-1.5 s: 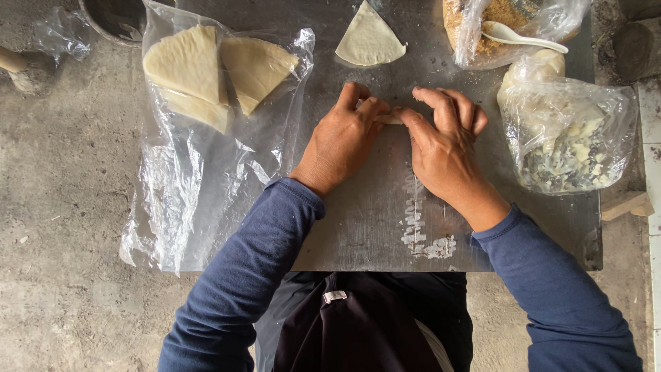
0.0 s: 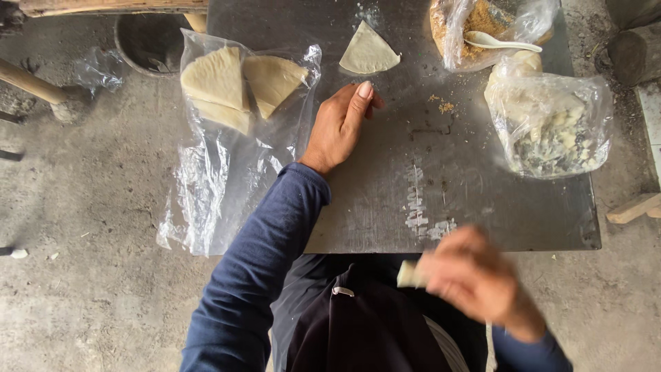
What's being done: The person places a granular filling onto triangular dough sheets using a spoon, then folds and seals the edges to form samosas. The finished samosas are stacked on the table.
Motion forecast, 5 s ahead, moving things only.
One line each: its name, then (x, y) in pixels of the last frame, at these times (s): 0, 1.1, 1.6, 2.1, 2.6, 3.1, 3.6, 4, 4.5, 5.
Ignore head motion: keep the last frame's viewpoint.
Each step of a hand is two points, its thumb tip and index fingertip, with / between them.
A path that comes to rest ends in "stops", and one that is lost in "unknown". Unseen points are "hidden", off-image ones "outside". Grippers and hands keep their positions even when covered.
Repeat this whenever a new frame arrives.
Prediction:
triangular dough sheet: (368, 53) (368, 53) (356, 43) (400, 7) (390, 115) (394, 122) stops
white plastic spoon: (496, 42) (496, 42) (496, 42) (496, 42) (496, 42) (492, 35) (498, 25) (501, 27) (507, 25) (496, 33)
left hand: (365, 86)/(376, 106) (308, 71)/(324, 61) (318, 66)/(334, 62) (328, 65)/(345, 73) (378, 109)/(362, 104) (376, 120)/(366, 111) (374, 118)/(366, 109) stops
right hand: (427, 283)/(425, 264) (412, 163)/(406, 149) (364, 61)/(363, 58) outside (398, 144)/(385, 132) (526, 42)/(518, 45) (518, 28)/(516, 23) (521, 29)/(521, 25) (524, 34)/(522, 28) (520, 30)/(512, 29)

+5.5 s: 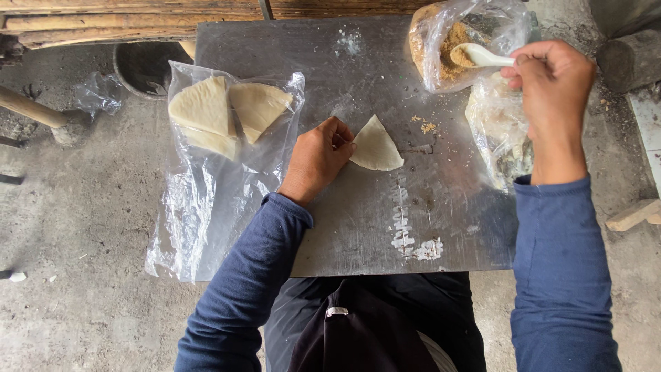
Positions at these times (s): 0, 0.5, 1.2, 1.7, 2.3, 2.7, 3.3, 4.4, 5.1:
white plastic spoon: (487, 59) (395, 142) (387, 147) (390, 139) (459, 59) stops
left hand: (353, 147)/(347, 139) (350, 148)/(347, 144) (349, 149)/(346, 143) (352, 149)/(347, 143) (358, 150)/(356, 138) (360, 155)/(358, 146) (364, 155)/(359, 148) (369, 162)/(369, 153) (369, 172)/(367, 154)
right hand: (522, 57)/(513, 53) (423, 137)/(418, 134) (413, 153)/(407, 151) (416, 151)/(415, 149) (477, 100)/(482, 70) (405, 165)/(399, 156) (383, 162)/(378, 151) (380, 187)/(380, 162) (376, 165)/(376, 156)

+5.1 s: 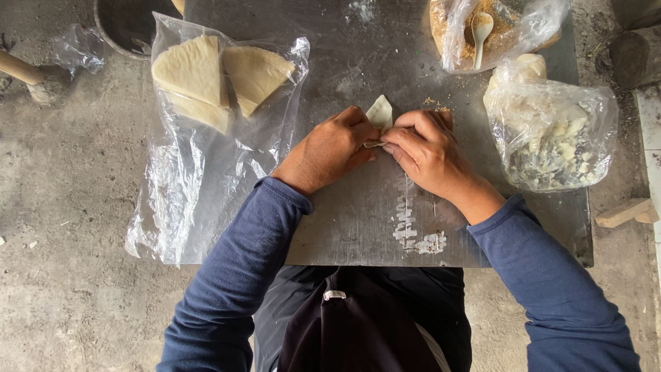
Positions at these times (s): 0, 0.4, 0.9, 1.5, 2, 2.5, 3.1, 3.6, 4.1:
triangular dough sheet: (379, 124) (381, 130) (381, 133) (382, 123) (382, 121) (379, 121) (376, 119) (378, 115) (376, 106)
left hand: (375, 157)/(375, 137) (374, 143)/(374, 136) (373, 138)/(366, 121) (373, 139)/(371, 132) (373, 133)/(370, 127) (371, 129)/(364, 115) (368, 117)/(365, 112) (368, 114)/(366, 109) (366, 113)/(369, 97)
right hand: (383, 149)/(385, 140) (394, 143)/(388, 138) (393, 134)/(391, 126) (385, 141)/(384, 138) (379, 142)/(382, 134) (386, 134)/(386, 129) (385, 125)/(385, 119) (388, 120)/(387, 114) (402, 116)/(382, 91)

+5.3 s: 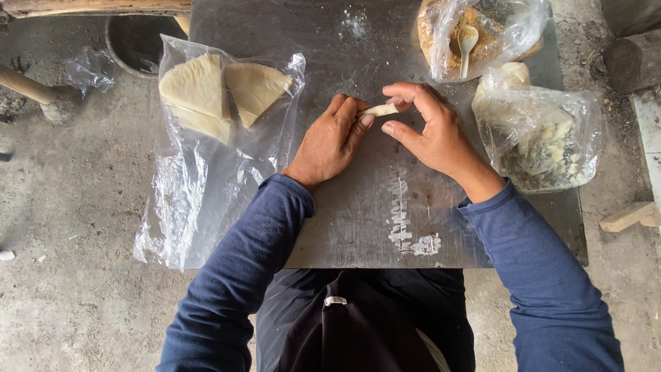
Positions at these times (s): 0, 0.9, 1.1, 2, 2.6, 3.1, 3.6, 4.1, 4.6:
triangular dough sheet: (378, 111) (380, 128) (406, 226) hidden hidden hidden hidden hidden hidden
large clear plastic bag: (219, 150) (219, 150) (219, 150) (219, 150) (219, 150) (241, 158) (243, 161) (249, 159) (240, 159)
left hand: (370, 119)/(368, 110) (364, 117)/(364, 127) (335, 102)/(350, 111) (194, 301)/(188, 296) (223, 262)/(214, 250) (238, 253)/(228, 245) (221, 254)/(215, 240) (186, 248)/(184, 258) (167, 261)/(179, 259)
right hand: (386, 127)/(390, 92) (387, 127)/(394, 118) (420, 229)/(423, 214) (400, 322)/(386, 314) (418, 138)/(411, 131) (413, 142)/(404, 137) (412, 142)/(404, 137) (410, 143)/(400, 138) (405, 142)/(395, 137)

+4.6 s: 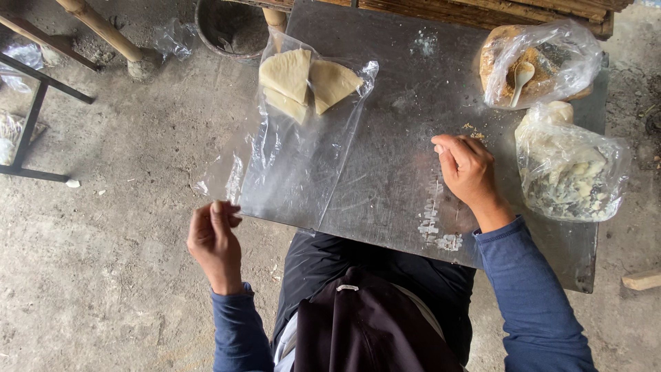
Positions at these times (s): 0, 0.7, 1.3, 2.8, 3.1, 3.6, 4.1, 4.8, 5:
large clear plastic bag: (294, 132) (299, 127) (298, 129) (300, 110) (297, 111) (292, 132) stops
stack of triangular dough sheets: (334, 84) (334, 84) (334, 84) (338, 75) (340, 70) (327, 113) (323, 116) (287, 171) (264, 202)
left hand: (219, 204)/(228, 206) (245, 202)/(237, 179) (293, 171)/(301, 154) (322, 103)/(321, 85) (317, 93)/(314, 71) (300, 143)/(304, 108) (312, 146)/(318, 117) (269, 202)/(272, 185) (241, 227)/(239, 211)
right hand: (445, 145)/(437, 139) (439, 147)/(432, 141) (439, 145)/(432, 139) (439, 146)/(433, 140) (438, 148)/(434, 142) (434, 149)/(431, 144) (342, 114)/(330, 93) (333, 104)/(319, 74) (341, 101)/(323, 76)

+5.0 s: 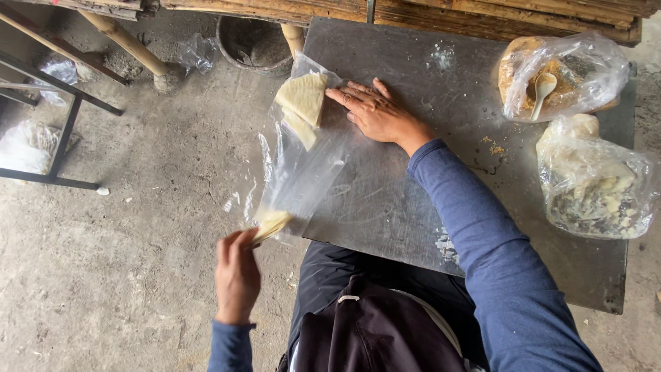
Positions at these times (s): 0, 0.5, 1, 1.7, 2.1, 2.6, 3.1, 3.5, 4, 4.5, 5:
large clear plastic bag: (299, 148) (317, 152) (317, 140) stops
stack of triangular dough sheets: (272, 224) (159, 200) (352, 89) (442, 130) (471, 103) (440, 112) (429, 121) (434, 132) (406, 116) stops
triangular dough sheet: hidden hidden hidden hidden hidden hidden (441, 115) (457, 120) (483, 62) (437, 65) (432, 76)
left hand: (249, 245)/(247, 230) (146, 230)/(139, 221) (322, 93)/(328, 75) (409, 127)/(425, 118) (420, 125)/(431, 117) (412, 117)/(431, 116) (429, 130)/(429, 125) (431, 132)/(429, 132) (397, 113)/(395, 110) (403, 115)/(401, 110) (403, 113)/(402, 108)
right hand: (350, 116)/(331, 91) (314, 165)/(312, 123) (357, 130)/(356, 119) (459, 135)/(457, 121) (463, 128)/(471, 117) (426, 147)/(429, 130) (425, 144)/(441, 122) (464, 125)/(463, 122) (500, 62)/(499, 58) (440, 83)/(434, 76) (429, 99)/(427, 92)

